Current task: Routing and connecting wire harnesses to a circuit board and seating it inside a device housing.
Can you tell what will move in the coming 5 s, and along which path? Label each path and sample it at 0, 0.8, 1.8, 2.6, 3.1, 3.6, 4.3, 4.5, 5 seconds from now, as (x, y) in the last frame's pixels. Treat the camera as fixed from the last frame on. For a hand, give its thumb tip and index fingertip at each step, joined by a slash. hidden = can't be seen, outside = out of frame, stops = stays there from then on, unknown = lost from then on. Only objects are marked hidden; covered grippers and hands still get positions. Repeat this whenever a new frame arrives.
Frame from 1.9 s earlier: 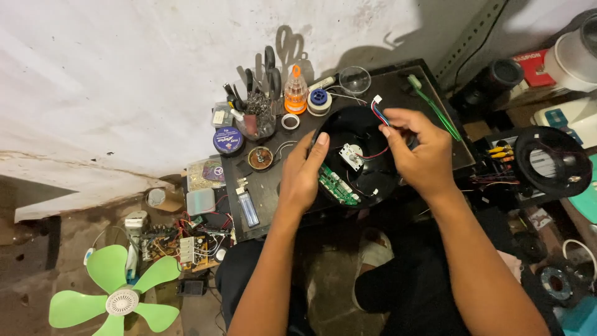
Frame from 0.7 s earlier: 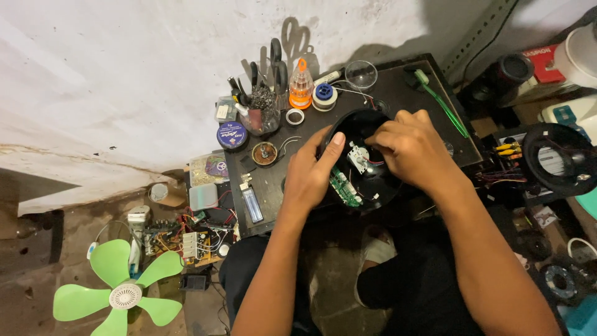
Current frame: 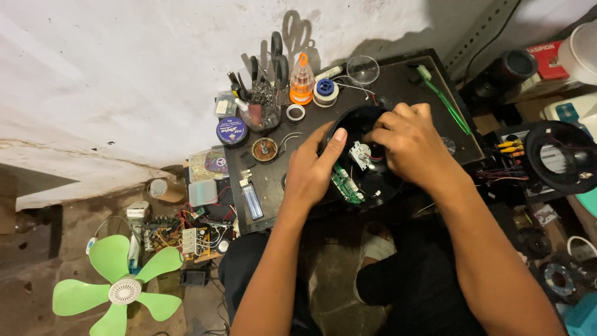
multicolored wire harness with white connectors: (376, 154) (382, 126) (367, 129) (359, 125) (359, 127) stops
left hand: (344, 128)/(339, 123) (324, 131)/(320, 136) (358, 123)/(374, 124) (334, 126)/(339, 120) (333, 132)/(340, 129) (339, 129)/(341, 126) (345, 129)/(345, 127) stops
right hand: (383, 135)/(375, 143) (386, 126)/(382, 116) (370, 128)/(365, 124) (374, 127)/(363, 119) (372, 129)/(361, 122) (355, 130)/(350, 123) (354, 132)/(358, 130) (356, 132)/(360, 129) (358, 129)/(357, 126)

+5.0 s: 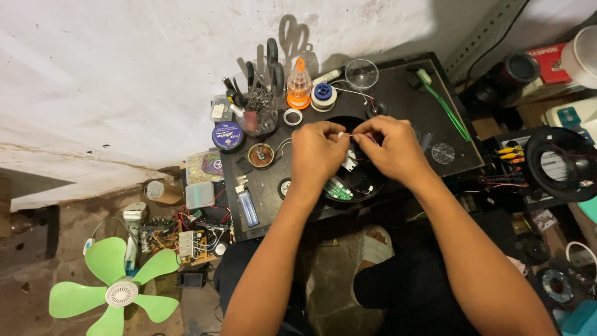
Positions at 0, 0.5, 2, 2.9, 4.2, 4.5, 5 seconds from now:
multicolored wire harness with white connectors: (353, 136) (352, 134) (360, 154) stops
left hand: (344, 138)/(342, 133) (340, 137)/(339, 133) (314, 144)/(306, 130) (313, 146)/(307, 131) (313, 145)/(305, 133) (314, 146)/(306, 134) (313, 139)/(308, 140)
right hand: (356, 137)/(356, 134) (357, 134)/(357, 132) (364, 138)/(364, 139) (351, 136)/(354, 140) (347, 143)/(353, 150) (349, 140)/(355, 148) (354, 143)/(357, 143)

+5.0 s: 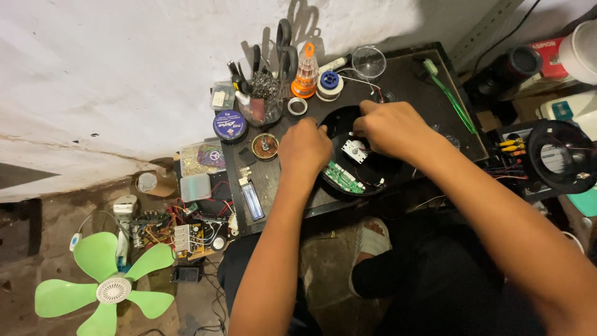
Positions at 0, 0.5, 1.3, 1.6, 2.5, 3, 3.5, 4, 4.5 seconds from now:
multicolored wire harness with white connectors: (366, 146) (377, 139) (371, 135) (370, 141) (366, 142) stops
left hand: (323, 129)/(316, 131) (337, 115)/(334, 97) (355, 131)/(359, 122) (343, 129)/(354, 118) (322, 132)/(316, 118) stops
right hand: (364, 134)/(366, 134) (370, 125)/(367, 125) (373, 126)/(370, 124) (372, 126)/(376, 125) (359, 129)/(368, 138) (366, 138)/(361, 134) (366, 140)/(359, 134) (367, 128)/(371, 130) (360, 128)/(369, 136)

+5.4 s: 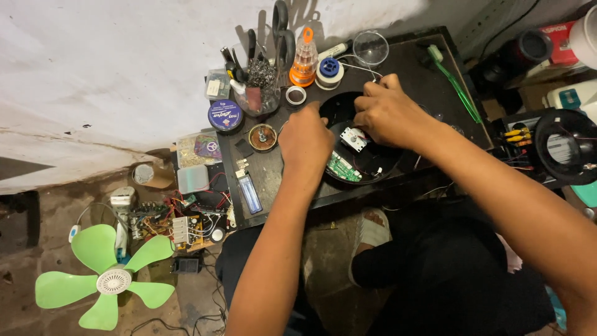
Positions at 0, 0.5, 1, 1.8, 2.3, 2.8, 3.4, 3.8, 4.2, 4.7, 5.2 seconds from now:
left hand: (323, 123)/(315, 109) (323, 123)/(315, 107) (323, 122)/(315, 107) (335, 141)/(311, 111) (331, 139)/(313, 111) (330, 132)/(325, 80) (338, 133)/(339, 84) (338, 136)/(343, 83) (350, 147)/(344, 86) (355, 144)/(336, 93) (353, 149)/(320, 100)
right hand: (357, 123)/(365, 125) (359, 120)/(369, 127) (356, 123)/(366, 128) (357, 122)/(366, 129) (359, 122)/(366, 128) (365, 126)/(352, 121) (367, 127)/(355, 121) (372, 127)/(357, 123) (379, 130)/(372, 125) (373, 127)/(370, 127) (361, 161)/(359, 144)

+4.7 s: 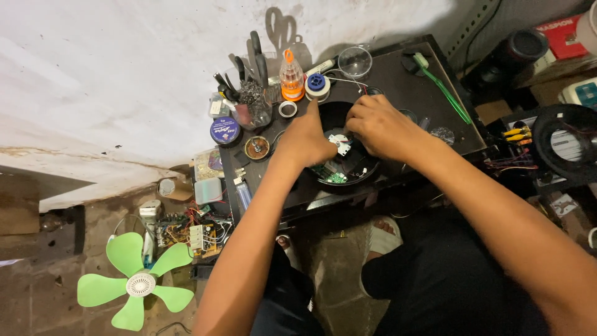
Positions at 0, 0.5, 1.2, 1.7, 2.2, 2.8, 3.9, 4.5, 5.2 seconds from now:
multicolored wire harness with white connectors: (350, 141) (342, 151) (347, 143) (351, 142) (350, 141) (349, 141) (340, 145) (340, 153) (346, 160)
left hand: (329, 148)/(314, 104) (327, 152)/(299, 111) (323, 155)/(297, 116) (326, 152)/(299, 115) (326, 152)/(300, 114) (328, 155)/(300, 117) (312, 147)/(314, 115) (317, 151)/(320, 118) (295, 137)/(311, 119)
right hand: (355, 133)/(353, 133) (340, 163)/(335, 148) (347, 148)/(341, 137) (356, 147)/(355, 134) (357, 142)/(356, 134) (350, 134)/(354, 133) (338, 148)/(335, 144) (341, 154)/(337, 152) (347, 167)/(343, 165)

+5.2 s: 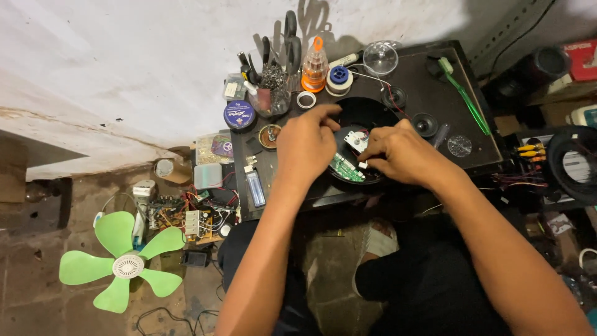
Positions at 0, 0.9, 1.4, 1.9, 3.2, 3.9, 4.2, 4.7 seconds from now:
multicolored wire harness with white connectors: (367, 159) (367, 140) (369, 141) (366, 140) (366, 155) stops
left hand: (320, 129)/(338, 112) (340, 148)/(345, 143) (339, 149)/(338, 147) (342, 152)/(337, 152) (351, 149)/(349, 158) (350, 151)/(351, 160) (349, 156)/(351, 157) (349, 155)/(349, 158)
right hand: (367, 166)/(363, 163) (365, 135)/(361, 131) (375, 129)/(373, 133) (370, 135)/(370, 132) (371, 167)/(377, 170) (362, 158)/(357, 143) (358, 154)/(355, 145) (376, 162)/(380, 157)

